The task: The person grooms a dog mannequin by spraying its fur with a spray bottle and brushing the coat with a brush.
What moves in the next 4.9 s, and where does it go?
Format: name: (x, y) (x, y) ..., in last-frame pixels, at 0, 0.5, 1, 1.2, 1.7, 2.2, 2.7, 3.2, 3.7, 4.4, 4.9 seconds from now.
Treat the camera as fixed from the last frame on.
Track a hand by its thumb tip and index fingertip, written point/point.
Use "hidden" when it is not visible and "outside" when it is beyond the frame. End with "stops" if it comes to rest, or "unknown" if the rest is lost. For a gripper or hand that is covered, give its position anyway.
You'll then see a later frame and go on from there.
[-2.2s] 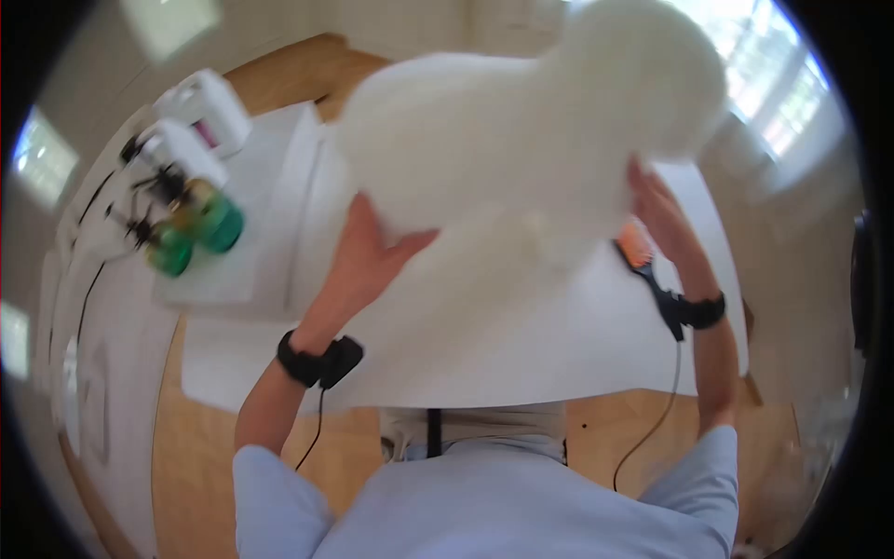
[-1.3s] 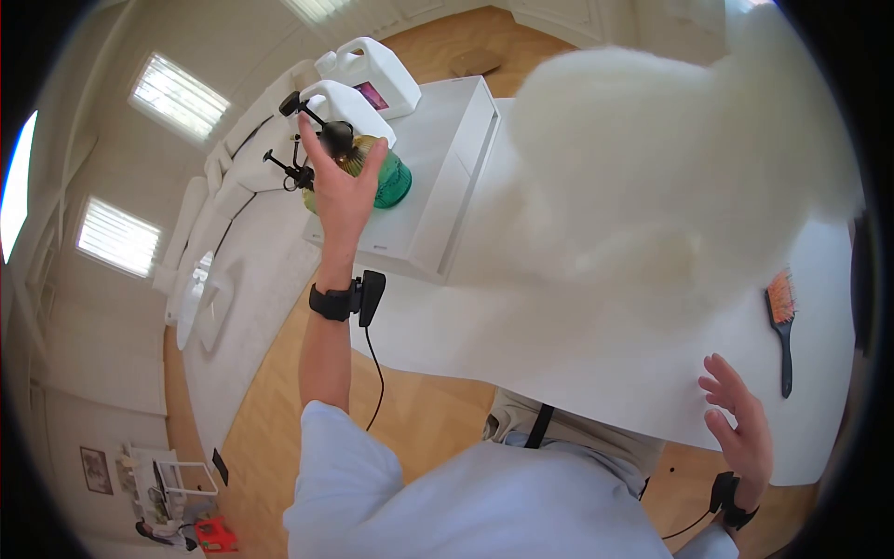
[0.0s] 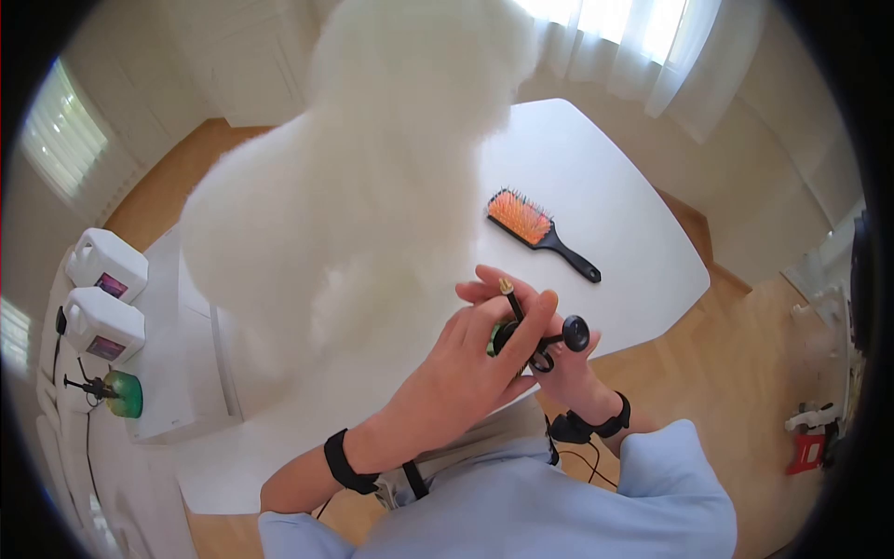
yellow-green glass spray bottle: (514, 342) (503, 341) (483, 337) (469, 345) (460, 356) (380, 394) (310, 459) (304, 483) (311, 456) (251, 421) (298, 340)
left hand: (528, 376)/(539, 288) (520, 369)/(528, 282) (494, 373)/(471, 269) (484, 378)/(439, 273) (476, 386)/(404, 288) (413, 412)/(358, 336) (350, 481)/(295, 424) (340, 506)/(293, 442) (348, 483)/(302, 409) (287, 445)/(238, 359) (339, 363)/(277, 268)
right hand: (600, 318)/(481, 267) (569, 307)/(478, 284) (496, 288)/(451, 284) (486, 290)/(441, 285) (492, 321)/(427, 354) (383, 294)/(329, 371) (259, 402)/(280, 456) (260, 436)/(278, 477) (273, 383)/(290, 445) (167, 339)/(207, 401) (225, 190)/(252, 285)

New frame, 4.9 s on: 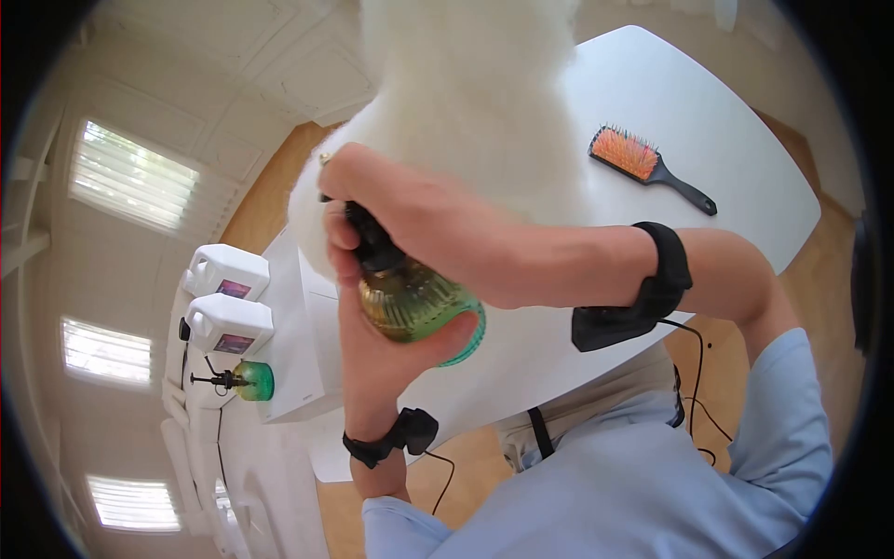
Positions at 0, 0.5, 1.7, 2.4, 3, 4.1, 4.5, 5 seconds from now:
yellow-green glass spray bottle: (412, 298) (485, 345) (541, 274) (518, 110) (441, 147) (574, 347) (605, 339) (619, 309)
left hand: (455, 316)/(386, 236) (521, 373)/(462, 291) (588, 301)/(534, 224) (613, 169)/(467, 72) (535, 175)/(464, 110) (597, 406)/(578, 328) (619, 399)/(602, 321) (640, 368)/(613, 298)
right hand: (310, 173)/(357, 251) (429, 261)/(464, 330) (497, 150)/(519, 247) outside outside/(338, 26) (579, 237)/(578, 303) (625, 230)/(616, 289) (632, 203)/(626, 262)

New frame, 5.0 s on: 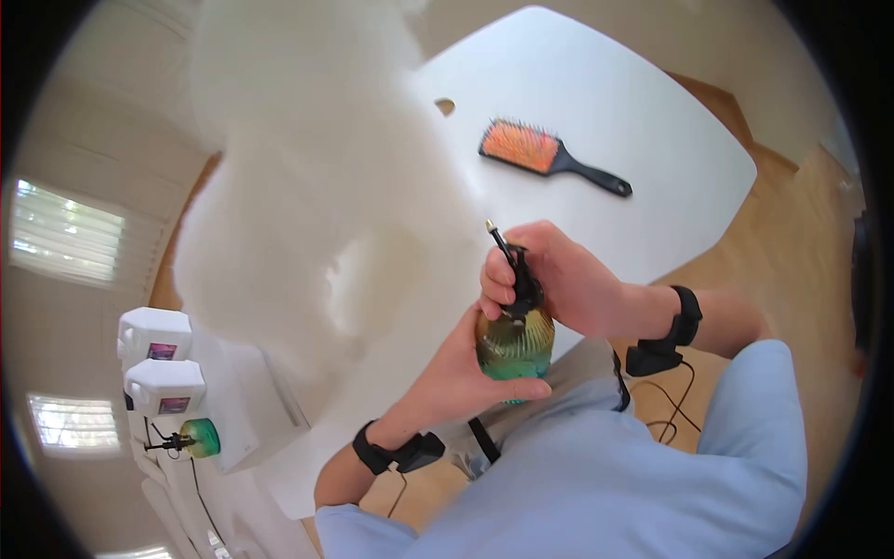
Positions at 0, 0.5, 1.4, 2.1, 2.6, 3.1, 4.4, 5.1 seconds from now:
yellow-green glass spray bottle: (514, 333) (512, 283) (531, 78) (523, 142) (560, 193) (562, 241) (585, 113) (502, 139)
left hand: (549, 389)/(515, 312) (561, 343)/(507, 250) (627, 123)/(524, 60) (598, 180)/(538, 146) (621, 226)/(557, 188) (604, 269)/(558, 240) (420, 239)/(422, 232) (382, 302)/(372, 268)
right hand: (512, 218)/(513, 284) (474, 154)/(498, 245) unknown

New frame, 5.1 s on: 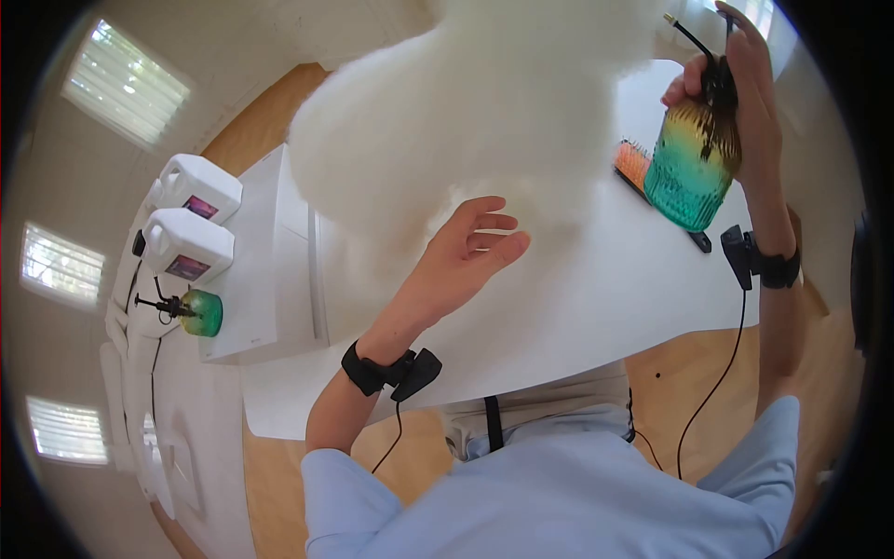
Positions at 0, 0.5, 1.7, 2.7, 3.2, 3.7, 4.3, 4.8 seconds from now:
white fluffy dog mannequin: (468, 119) (468, 119) (468, 119) (468, 119) (468, 119) (468, 119) (496, 87) (495, 95)
yellow-green glass spray bottle: (694, 154) (599, 131) (300, 238) (349, 372) (439, 351) (762, 207) (741, 179) (748, 197)
left hand: (517, 237)/(504, 206) (668, 245)/(594, 136) (290, 266)/(359, 228) (358, 404)/(379, 358) (476, 389)/(451, 322) (602, 283)/(565, 201) (530, 115)/(515, 96) (464, 105)/(462, 82)
right hand: (750, 41)/(716, 13) outside (219, 179)/(232, 83) (296, 317)/(288, 269) (426, 278)/(431, 209) (820, 140)/(774, 62) (766, 76)/(732, 28) (790, 99)/(760, 59)

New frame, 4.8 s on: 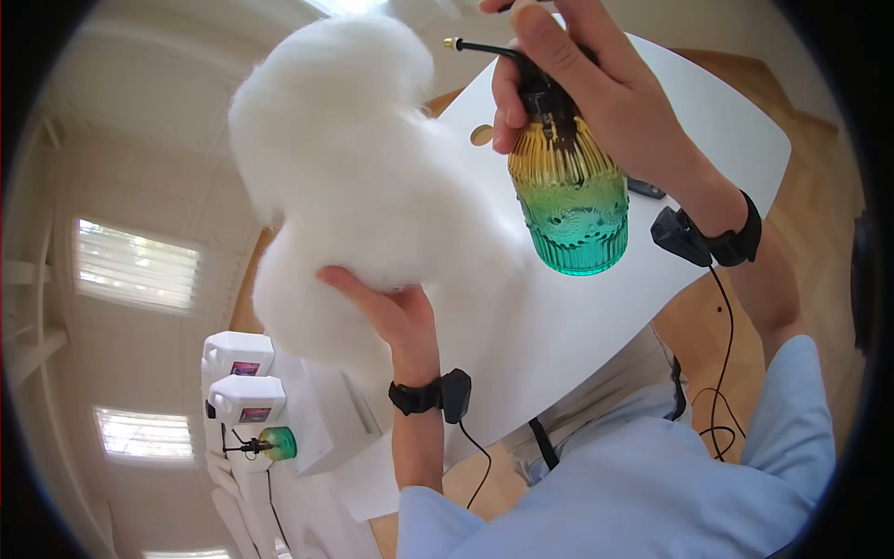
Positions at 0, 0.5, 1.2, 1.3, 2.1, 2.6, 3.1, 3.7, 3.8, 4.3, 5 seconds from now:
white fluffy dog mannequin: (363, 217) (346, 229) (353, 258) (352, 260) (336, 273) (323, 300) (267, 405) (329, 342) (332, 327) (327, 307) (324, 342)
yellow-green glass spray bottle: (566, 182) (527, 255) (523, 386) (519, 397) (540, 392) (465, 349) (395, 459) (549, 395) (555, 394) (568, 382) (522, 380)
left hand: (318, 274)/(334, 227) (291, 293)/(316, 247) (324, 301)/(344, 280) (327, 298)/(345, 275) (455, 311)/(430, 295) (441, 348)/(422, 328) (412, 398)/(364, 378) (467, 333)/(463, 306) (460, 314)/(468, 297) (428, 297)/(432, 284) (422, 332)/(416, 322)
right hand: (525, 17)/(480, 5) (491, 80)/(424, 31) (502, 354)/(491, 313) (498, 358)/(489, 317) (514, 347)/(516, 317) (433, 290)/(379, 74) (342, 520)/(297, 235) (512, 333)/(492, 313) (516, 338)/(498, 320) (523, 336)/(508, 317) (492, 325)/(474, 297)

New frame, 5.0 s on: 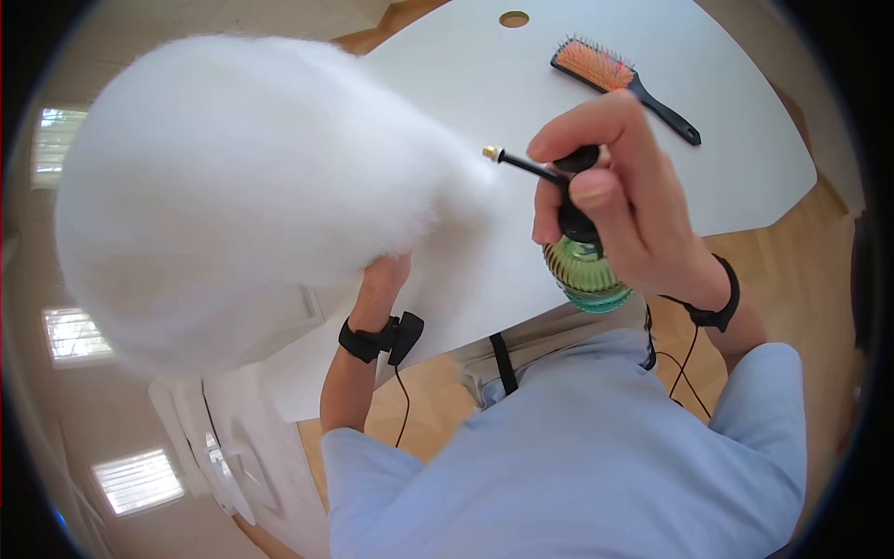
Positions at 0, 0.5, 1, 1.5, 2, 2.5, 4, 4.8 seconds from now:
white fluffy dog mannequin: (279, 189) (261, 204) (261, 220) (249, 239) (261, 195) (261, 195) (260, 186) (262, 178)
yellow-green glass spray bottle: (587, 266) (447, 157) (406, 181) (429, 338) (454, 330) (481, 286) (428, 191) (484, 213)
left hand: (396, 204)/(391, 192) (355, 224)/(350, 208) (348, 213)/(345, 199) (379, 266)/(379, 251) (405, 316)/(378, 289) (531, 333)/(479, 218) (395, 127)/(416, 96) (319, 137)/(367, 98)
right hand: (568, 176)/(539, 135) outside (363, 58)/(334, 21) (410, 282)/(373, 253) (400, 280)/(392, 248) (437, 205)/(395, 151) (278, 77)/(286, 68) (409, 107)/(393, 72)

